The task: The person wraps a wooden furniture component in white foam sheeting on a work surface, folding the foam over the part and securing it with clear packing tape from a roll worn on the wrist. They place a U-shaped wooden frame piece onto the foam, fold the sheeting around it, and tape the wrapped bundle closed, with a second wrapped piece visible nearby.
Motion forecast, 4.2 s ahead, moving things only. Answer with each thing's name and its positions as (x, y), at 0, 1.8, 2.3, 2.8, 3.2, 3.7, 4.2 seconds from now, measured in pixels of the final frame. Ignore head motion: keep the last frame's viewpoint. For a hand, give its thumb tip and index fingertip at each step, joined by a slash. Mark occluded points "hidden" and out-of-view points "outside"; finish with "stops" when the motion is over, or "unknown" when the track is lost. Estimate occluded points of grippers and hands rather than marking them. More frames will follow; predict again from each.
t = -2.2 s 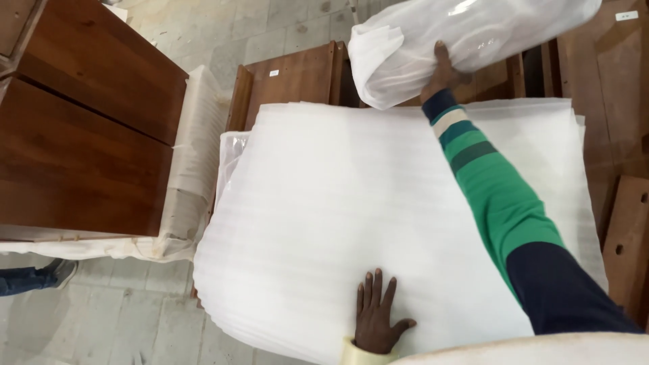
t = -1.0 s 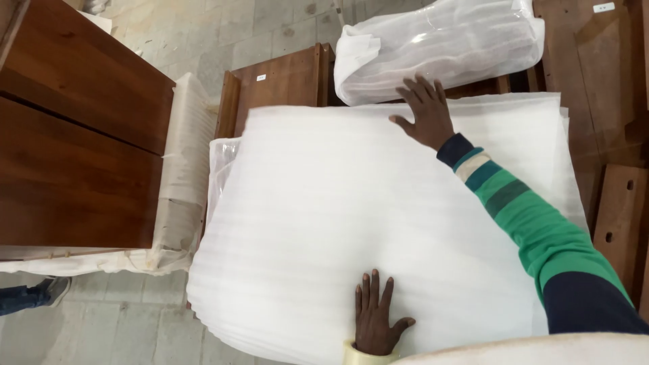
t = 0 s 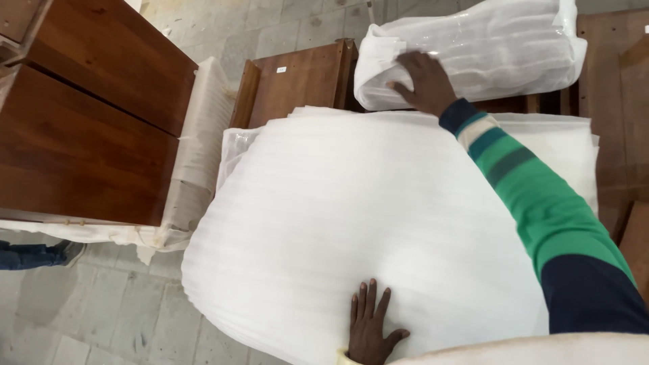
stack of white foam sheets: (390, 233) (386, 216) (369, 248) (403, 271) (378, 256) (406, 237) (409, 219)
left hand: (410, 333)/(385, 289) (431, 337)/(413, 290) (418, 326)/(403, 281) (426, 305)/(404, 260) (426, 293)/(410, 251) (434, 325)/(421, 282) (329, 331)/(274, 327)
right hand: (391, 80)/(401, 50) (424, 102)/(426, 70) (373, 189)/(378, 145) outside/(523, 359) (420, 267)/(408, 251) (397, 117)/(413, 75) (397, 124)/(405, 94)

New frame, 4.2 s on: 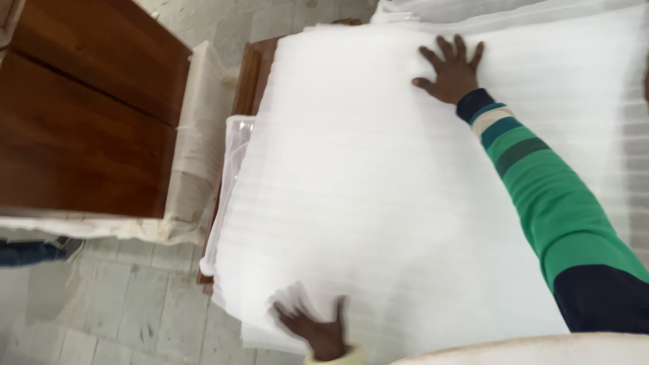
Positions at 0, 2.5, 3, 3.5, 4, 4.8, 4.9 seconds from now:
stack of white foam sheets: (426, 182) (425, 271) (400, 241) (441, 245) stops
single white foam sheet: hidden (423, 276) (400, 250) (441, 270) stops
U-shaped wooden frame: outside outside outside outside outside (444, 254) (436, 262)
left hand: (344, 296)/(288, 292) outside (367, 302)/(354, 260) (378, 299)/(365, 257) (375, 301)/(360, 259) (390, 305)/(379, 265) (390, 305)/(379, 266)
right hand: (413, 83)/(422, 48) (396, 190)/(403, 156) outside outside outside (551, 225)/(588, 217) (501, 253)/(527, 234)

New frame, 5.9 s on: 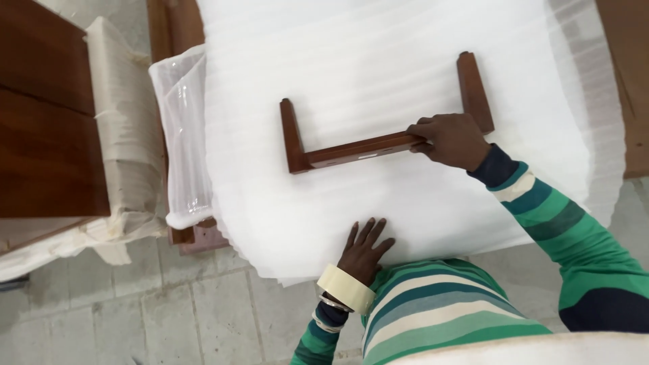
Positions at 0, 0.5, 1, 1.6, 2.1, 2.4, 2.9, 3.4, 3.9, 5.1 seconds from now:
single white foam sheet: (396, 142) (399, 144) (416, 173) (406, 146) (394, 137) (391, 135) (379, 162) (389, 146) (394, 147) (393, 141)
U-shaped wooden frame: (390, 145) (387, 148) (404, 152) (404, 152) (404, 152) (404, 152) (404, 152) (404, 147) (403, 147) (389, 136)
left hand: (383, 266)/(394, 241) (380, 253)/(385, 238) (379, 201)/(375, 183) (290, 158)/(285, 151) (329, 168)/(322, 153) (333, 170)/(322, 148) (351, 238)/(360, 217) (358, 259)/(358, 253) (356, 259)/(358, 253) (357, 252)/(359, 248)
right hand: (411, 148)/(411, 133) (412, 152)/(410, 134) (427, 222)/(414, 207) (408, 86)/(413, 79) (409, 98)/(411, 86) (408, 125)/(409, 96) (409, 224)/(395, 204) (391, 158)/(390, 143) (388, 158)/(389, 142) (384, 150)/(383, 142)

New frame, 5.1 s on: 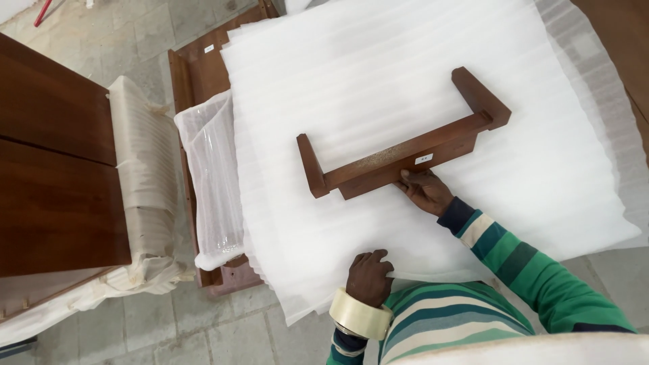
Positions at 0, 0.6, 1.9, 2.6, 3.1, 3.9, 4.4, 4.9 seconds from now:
single white foam sheet: (416, 162) (411, 165) (417, 168) (415, 169) (418, 166) (420, 170) (442, 195) (416, 143)
U-shaped wooden frame: (406, 159) (404, 162) (416, 166) (417, 161) (418, 162) (417, 165) (408, 167) (408, 167)
left hand: (389, 276)/(390, 271) (388, 276)/(388, 271) (389, 277)/(389, 271) (385, 277)/(384, 272) (386, 275)/(385, 269) (387, 278)/(387, 271) (353, 229)/(359, 207) (333, 102)/(322, 101)
right hand: (405, 172)/(403, 164) (409, 173)/(407, 153) (427, 177)/(416, 168) (419, 168)/(418, 151) (418, 169)/(419, 153) (416, 175)/(415, 152) (457, 303)/(439, 281) (438, 157)/(432, 139)

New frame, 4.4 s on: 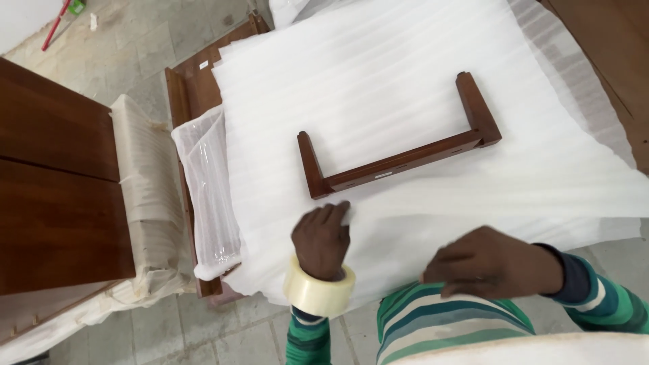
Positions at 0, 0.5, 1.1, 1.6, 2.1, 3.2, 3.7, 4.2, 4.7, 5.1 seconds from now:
single white foam sheet: (426, 188) (401, 139) (392, 149) (389, 139) (398, 152) (406, 148) (408, 152) (406, 150) stops
U-shaped wooden frame: hidden hidden hidden outside (517, 19) outside (456, 12) (390, 79) (392, 72) (399, 39)
left hand: (342, 225)/(346, 204) (318, 103)/(308, 103) (364, 178)/(354, 145) (361, 164)/(351, 163) (362, 173)/(353, 174) (367, 174)/(360, 174) (367, 171)/(359, 174) (374, 166)/(363, 171) (377, 160)/(366, 170) (374, 159)/(365, 174)
right hand: (442, 293)/(424, 272) (423, 151)/(416, 134) (419, 126)/(424, 118) (505, 28)/(508, 9) outside outside outside (459, 6)/(464, 9) (377, 89)/(364, 62) (416, 12)/(385, 29)

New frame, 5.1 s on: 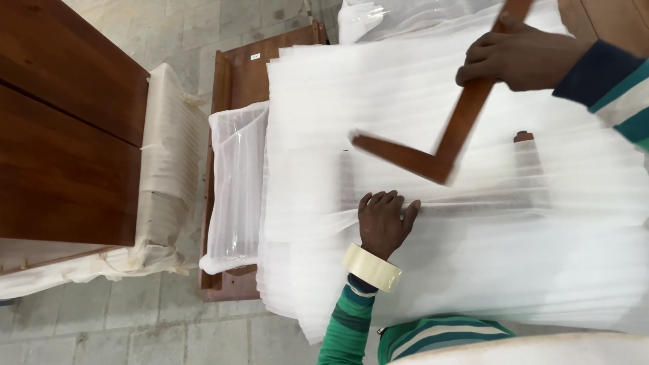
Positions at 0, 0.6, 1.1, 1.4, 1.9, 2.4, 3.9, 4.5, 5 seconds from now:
single white foam sheet: (441, 193) (450, 187) (450, 191) (448, 194) (448, 195) (443, 192) (443, 183) (443, 183) (452, 183)
U-shaped wooden frame: (477, 91) (463, 105) (458, 100) (463, 110) (432, 141) (426, 141) (430, 133) (434, 129) (408, 138)
left hand: (416, 201)/(400, 210) (414, 200)/(400, 198) (410, 202)/(396, 201) (412, 202)/(397, 202) (412, 203)/(398, 203) (410, 204)/(396, 199) (345, 186)/(317, 176) (457, 193)/(449, 163) (465, 144)/(463, 122)
right hand: (500, 70)/(463, 76) (473, 104)/(450, 113) (458, 116)/(453, 78) (467, 124)/(437, 94) (433, 151)/(405, 128) (428, 152)/(413, 117) (506, 162)/(519, 141) (521, 151)/(514, 138) (505, 167)/(502, 156)

